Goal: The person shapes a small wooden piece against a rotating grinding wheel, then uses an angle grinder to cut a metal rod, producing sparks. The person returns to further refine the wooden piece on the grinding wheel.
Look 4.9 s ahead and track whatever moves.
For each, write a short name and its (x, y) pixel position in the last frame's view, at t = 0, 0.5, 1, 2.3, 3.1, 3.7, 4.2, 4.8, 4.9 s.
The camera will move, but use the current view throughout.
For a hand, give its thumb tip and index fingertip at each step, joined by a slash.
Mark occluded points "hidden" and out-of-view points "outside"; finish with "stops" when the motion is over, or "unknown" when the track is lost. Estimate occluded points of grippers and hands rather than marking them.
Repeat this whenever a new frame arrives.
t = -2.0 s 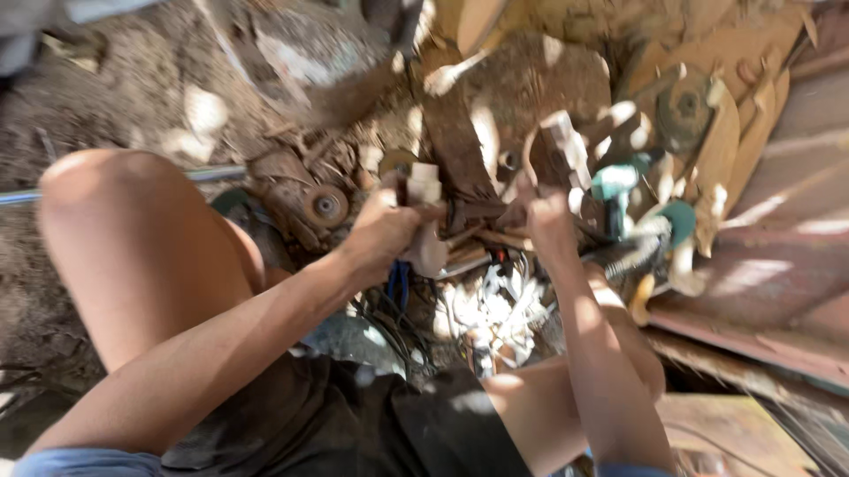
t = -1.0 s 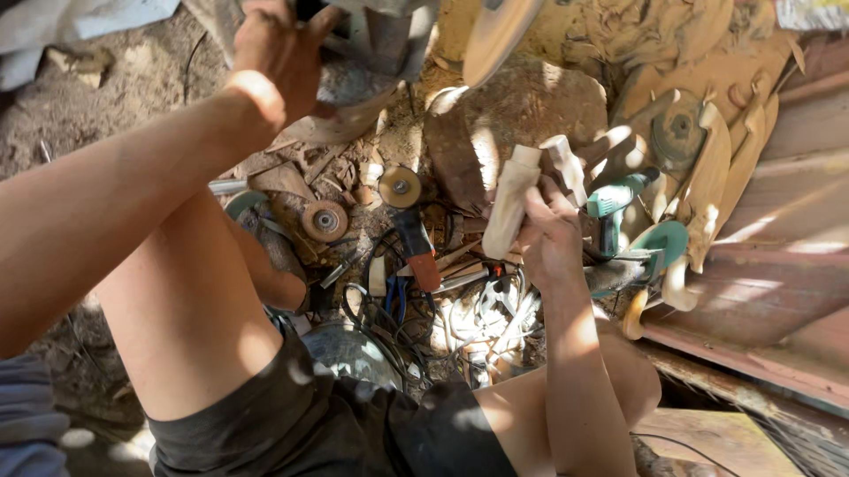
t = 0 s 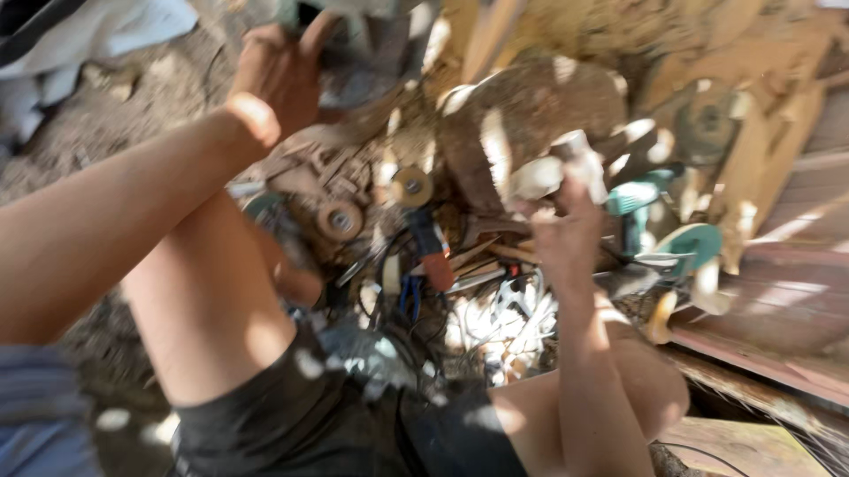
pale carved wooden handle: (535, 183) (511, 199) (512, 199) (490, 161) (488, 169) (487, 177) (484, 178) stops
left hand: (321, 108)/(297, 48) (342, 119)/(310, 59) (331, 107)/(307, 67) (481, 199)/(464, 139) (503, 183)/(478, 145) (501, 172)/(483, 141) (499, 171)/(481, 145) (497, 165)/(483, 146) (496, 163)/(485, 146)
right hand: (521, 205)/(534, 162) (500, 203)/(518, 183) (499, 201)/(515, 183) (507, 155)/(509, 115) stops

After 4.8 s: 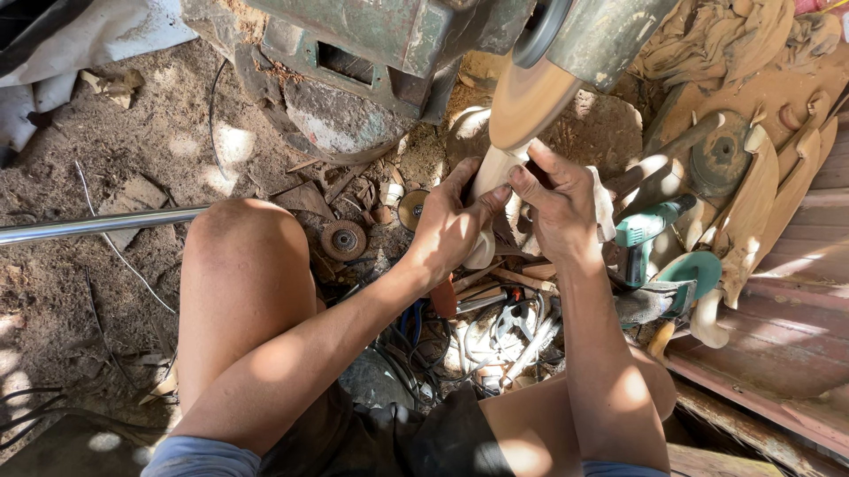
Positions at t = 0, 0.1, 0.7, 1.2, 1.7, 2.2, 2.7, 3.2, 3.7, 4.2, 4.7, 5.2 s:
pale carved wooden handle: (488, 199) (487, 200) (491, 189) (497, 185) (499, 186) (498, 184) (497, 185) (498, 190) (499, 195) (498, 196) (497, 200) (520, 196)
left hand: (508, 189)/(493, 164) (508, 187)/(495, 165) (504, 193)/(492, 168) (508, 198)/(492, 167) (504, 198)/(496, 174) (510, 206)/(488, 173) (511, 206)/(496, 171) (513, 198)/(491, 170) (509, 194)/(499, 166) (513, 200)/(486, 154) (509, 193)/(509, 166) (516, 220)/(515, 174)
right hand: (513, 173)/(513, 137) (514, 174)/(517, 134) (518, 174)/(521, 133) (516, 175)/(519, 134) (513, 178)/(522, 134) (510, 177)/(522, 133) (507, 178)/(522, 131) (512, 177)/(520, 132) (515, 176)/(522, 133) (512, 174)/(525, 136) (514, 176)/(530, 137) (529, 218)/(560, 181)

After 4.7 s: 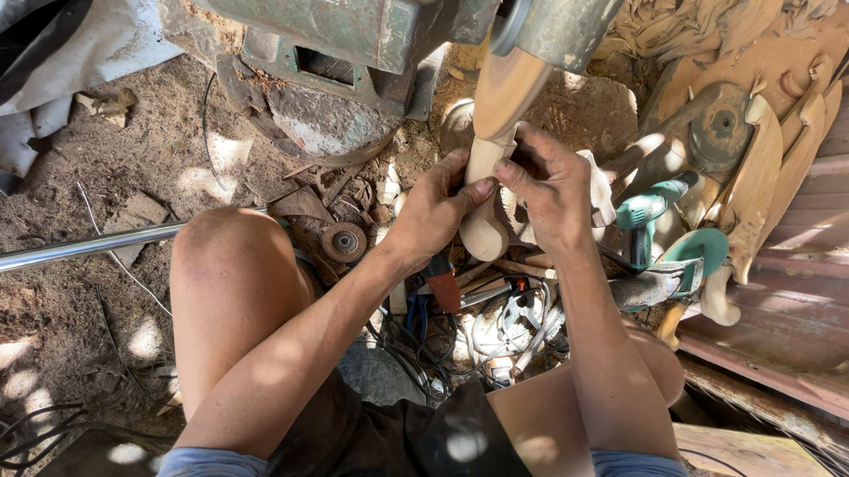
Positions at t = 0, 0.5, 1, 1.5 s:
pale carved wooden handle: (483, 192) (505, 187) (490, 188) (486, 181)
left hand: (492, 184)/(491, 158) (503, 211)/(499, 166) (502, 185)/(481, 161) (498, 192)/(482, 154)
right hand: (497, 168)/(511, 128) (514, 207)/(541, 168) (512, 168)/(511, 138) (499, 165)/(517, 151)

